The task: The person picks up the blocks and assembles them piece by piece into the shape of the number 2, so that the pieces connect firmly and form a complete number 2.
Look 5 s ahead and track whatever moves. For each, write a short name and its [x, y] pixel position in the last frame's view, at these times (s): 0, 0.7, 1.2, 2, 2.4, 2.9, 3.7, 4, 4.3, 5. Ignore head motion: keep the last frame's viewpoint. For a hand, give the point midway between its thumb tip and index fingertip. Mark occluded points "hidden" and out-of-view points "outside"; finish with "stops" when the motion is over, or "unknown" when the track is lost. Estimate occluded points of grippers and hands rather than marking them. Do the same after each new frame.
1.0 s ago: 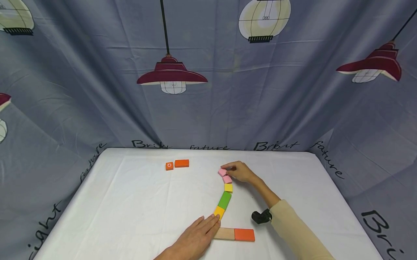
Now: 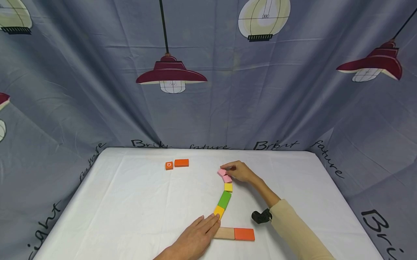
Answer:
orange rectangular block: [182, 162] [182, 162] [182, 162] [182, 162] [182, 162] [182, 162] [182, 162] [182, 163] [182, 162] [194, 163]
left hand: [224, 237] [222, 235] [221, 232] [220, 232] [221, 231] [213, 206] [185, 162] [185, 163] [185, 162] [198, 164]
right hand: [228, 171] [229, 168] [230, 168] [228, 180] unknown

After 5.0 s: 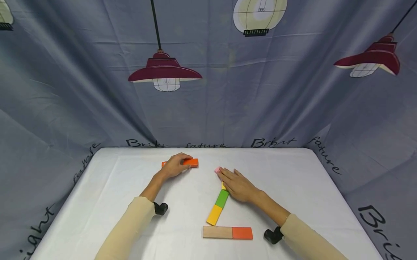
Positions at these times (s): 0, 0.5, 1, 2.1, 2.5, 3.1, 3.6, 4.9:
orange rectangular block: [191, 162] [203, 166] [207, 167] stops
small orange square block with white mark: [164, 164] [164, 164] [164, 164] [164, 164] [164, 164] [164, 164] [166, 165] [191, 167]
left hand: [195, 163] [207, 166] [211, 167] [212, 168] [208, 166] [177, 158] [168, 164] [194, 168]

